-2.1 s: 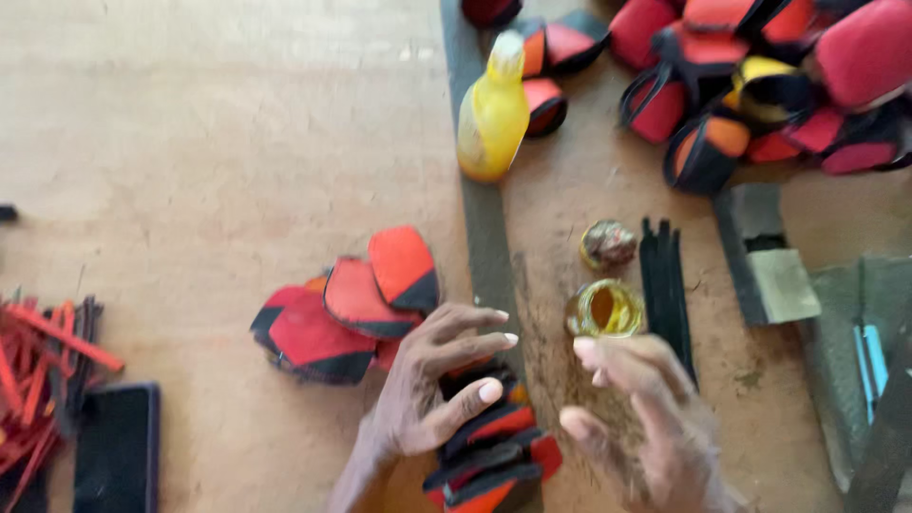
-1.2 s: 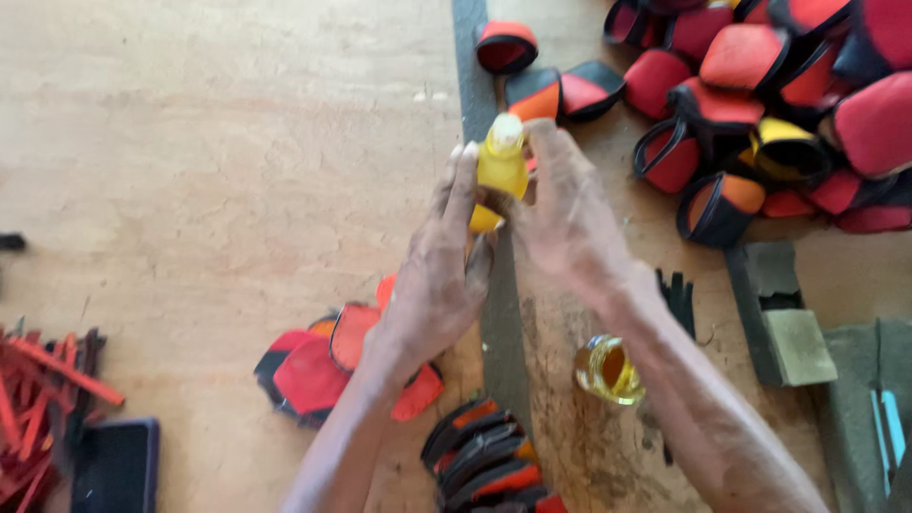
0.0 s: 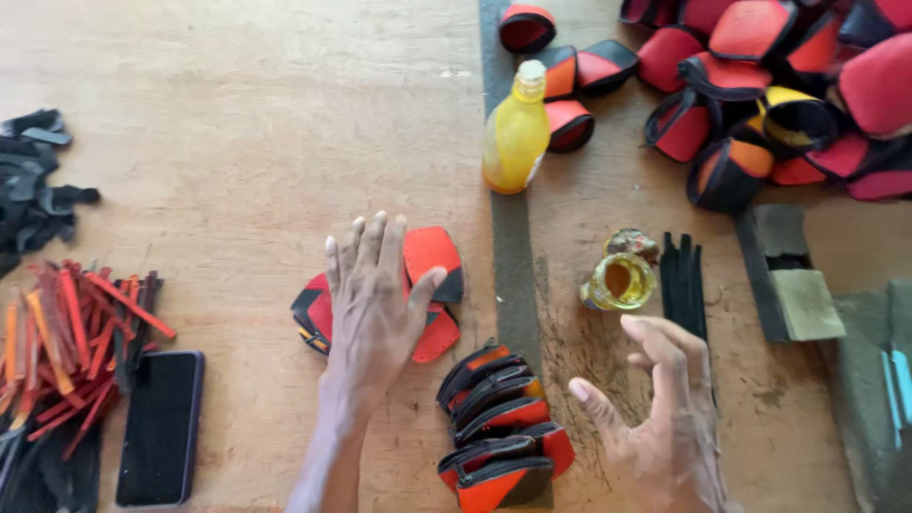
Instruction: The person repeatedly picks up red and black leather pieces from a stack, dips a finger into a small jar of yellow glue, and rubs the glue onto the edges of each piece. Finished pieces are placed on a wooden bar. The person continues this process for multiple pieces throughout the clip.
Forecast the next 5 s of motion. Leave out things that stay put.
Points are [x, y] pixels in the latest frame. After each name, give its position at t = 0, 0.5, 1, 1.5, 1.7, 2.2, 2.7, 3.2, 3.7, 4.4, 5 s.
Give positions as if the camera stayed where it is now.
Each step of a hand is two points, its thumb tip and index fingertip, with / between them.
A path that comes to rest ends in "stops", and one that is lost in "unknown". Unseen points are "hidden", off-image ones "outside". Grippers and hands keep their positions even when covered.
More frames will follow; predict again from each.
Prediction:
red and black leather pouch piece: [432, 264] [457, 249] [512, 298] [526, 307] [535, 316] [534, 324] [533, 333] [526, 363] [529, 378] [525, 372] [523, 353]
small glass glue jar: [618, 284] [601, 283] [598, 294] stops
left hand: [441, 274]/[393, 215] [461, 260]/[446, 232] [508, 304]/[485, 267] [534, 319]/[522, 284] [545, 323]/[536, 288] [543, 326]/[542, 292] [538, 335]/[544, 300] [528, 365]/[540, 337] [527, 381]/[560, 345] [519, 375]/[541, 343] [522, 346]/[538, 321]
right hand: [576, 386]/[636, 315] [582, 316]/[640, 241] [607, 345]/[601, 285] [607, 336]/[591, 276] [604, 339]/[588, 291] [637, 348]/[642, 323] [642, 349]/[642, 306] [617, 452]/[574, 315] [632, 479]/[547, 321] [610, 465]/[551, 347] [586, 434]/[555, 358]

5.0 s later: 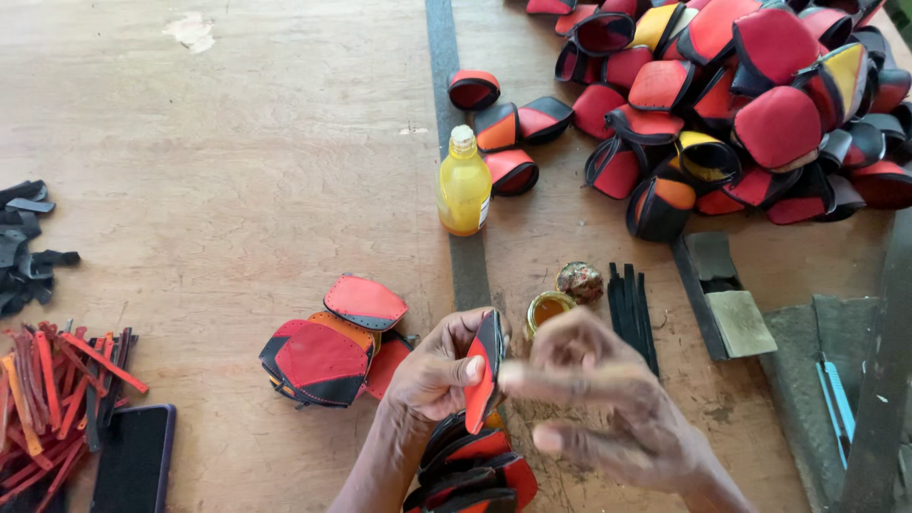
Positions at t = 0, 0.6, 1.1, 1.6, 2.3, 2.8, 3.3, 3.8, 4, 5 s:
red and black leather pouch piece: [483, 370] [479, 369] [474, 390] [477, 394] [482, 371] [484, 318] [501, 327] [501, 336] [500, 348] [488, 346]
left hand: [479, 363]/[497, 339] [472, 364]/[503, 338] [469, 390]/[496, 363] [470, 388]/[504, 357] [478, 360]/[503, 335] [474, 318]/[494, 288] [494, 323]/[512, 292] [495, 335]/[517, 301] [494, 351]/[515, 313] [482, 339]/[506, 301]
right hand: [534, 443]/[501, 369] [536, 394]/[499, 368] [531, 387]/[508, 330] [524, 401]/[498, 336] [532, 396]/[504, 341] [579, 376]/[564, 318] [570, 354]/[547, 299] [585, 372]/[565, 327] [614, 353]/[648, 282] [530, 426]/[514, 329]

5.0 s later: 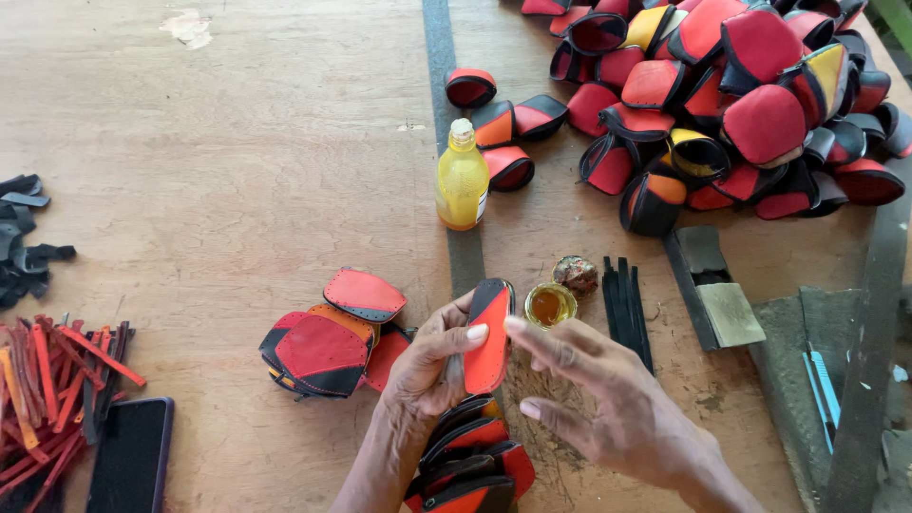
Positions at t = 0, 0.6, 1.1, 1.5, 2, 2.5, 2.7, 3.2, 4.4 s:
red and black leather pouch piece: [487, 336] [487, 364] [479, 316] [483, 307] [486, 312] [496, 325] [499, 324] [482, 298] [477, 296]
left hand: [481, 329]/[505, 292] [479, 353]/[514, 317] [470, 311]/[490, 285] [472, 306]/[486, 276] [473, 311]/[493, 279] [486, 325]/[508, 285] [487, 324]/[514, 290] [471, 303]/[482, 282] [471, 301]/[471, 289]
right hand: [528, 414]/[513, 318] [532, 365]/[529, 278] [517, 393]/[488, 340] [573, 365]/[551, 300] [570, 350]/[550, 292] [564, 399]/[558, 281] [555, 408]/[531, 288] [520, 384]/[521, 291] [581, 347]/[534, 288]

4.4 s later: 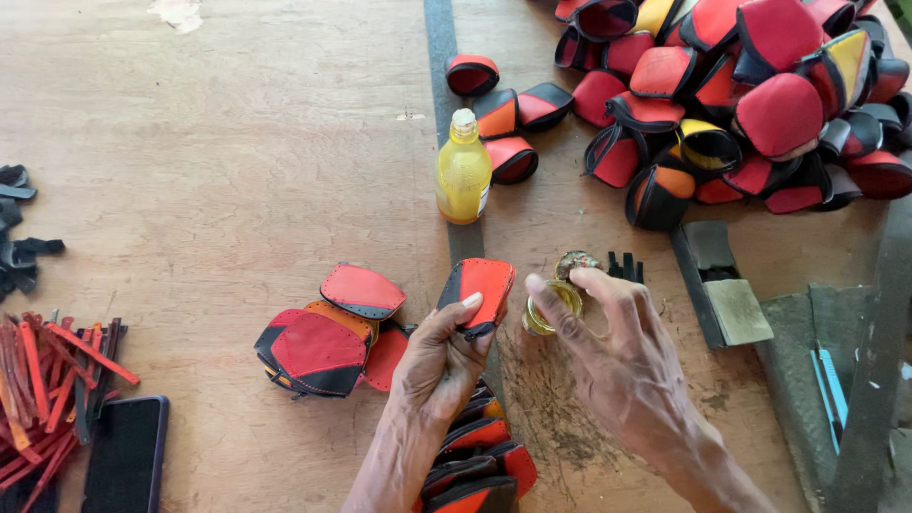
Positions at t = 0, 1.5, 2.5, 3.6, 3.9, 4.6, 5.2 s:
red and black leather pouch piece: [476, 296] [477, 321] [482, 311] [479, 304] [493, 331] [471, 389] [476, 389]
left hand: [469, 301]/[469, 289] [465, 320]/[484, 293] [472, 317]/[482, 305] [469, 311]/[475, 294] [485, 332]/[502, 308] [476, 385]/[502, 360] [477, 382]/[504, 358]
right hand: [582, 349]/[535, 290] [584, 341]/[592, 295] [534, 378]/[507, 325] [555, 362]/[502, 333] [557, 351]/[530, 305] [562, 385]/[526, 336] [602, 369]/[534, 344]

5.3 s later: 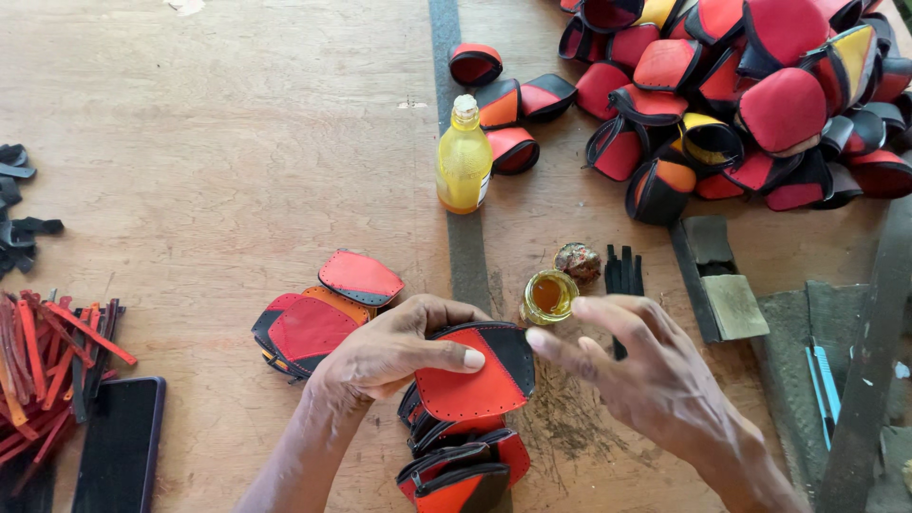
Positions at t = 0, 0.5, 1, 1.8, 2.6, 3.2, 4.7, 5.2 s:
red and black leather pouch piece: [475, 370] [474, 364] [479, 357] [468, 335] [478, 356] [475, 350] [465, 317] [462, 306]
left hand: [477, 361]/[505, 340] [476, 355]/[499, 332] [478, 347]/[500, 321] [465, 335]/[479, 306] [472, 348]/[496, 316] [467, 342]/[487, 307] [452, 318]/[459, 273] [450, 303]/[460, 254]
right hand: [590, 364]/[536, 341] [602, 366]/[534, 334] [604, 355]/[532, 320] [574, 335]/[550, 285] [548, 418]/[528, 291] [548, 412]/[519, 309] [542, 415]/[512, 318] [539, 408]/[523, 305]

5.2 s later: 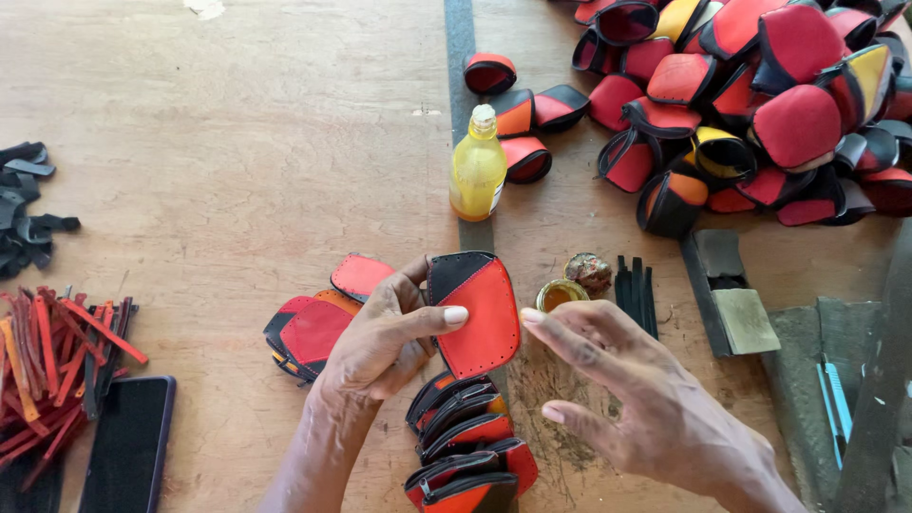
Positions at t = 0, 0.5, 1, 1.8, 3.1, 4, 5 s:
red and black leather pouch piece: [473, 313] [465, 292] [464, 289] [461, 280] [478, 294] [491, 373] [491, 363]
left hand: [461, 312]/[471, 262] [457, 301]/[462, 258] [460, 298]/[461, 261] [456, 286]/[463, 254] [460, 305]/[459, 280] [498, 365]/[506, 333] [490, 352]/[499, 313]
right hand: [549, 418]/[534, 314] [550, 400]/[524, 314] [551, 380]/[536, 296] [545, 385]/[516, 314] [595, 366]/[582, 318] [568, 440]/[549, 330] [568, 447]/[543, 328]

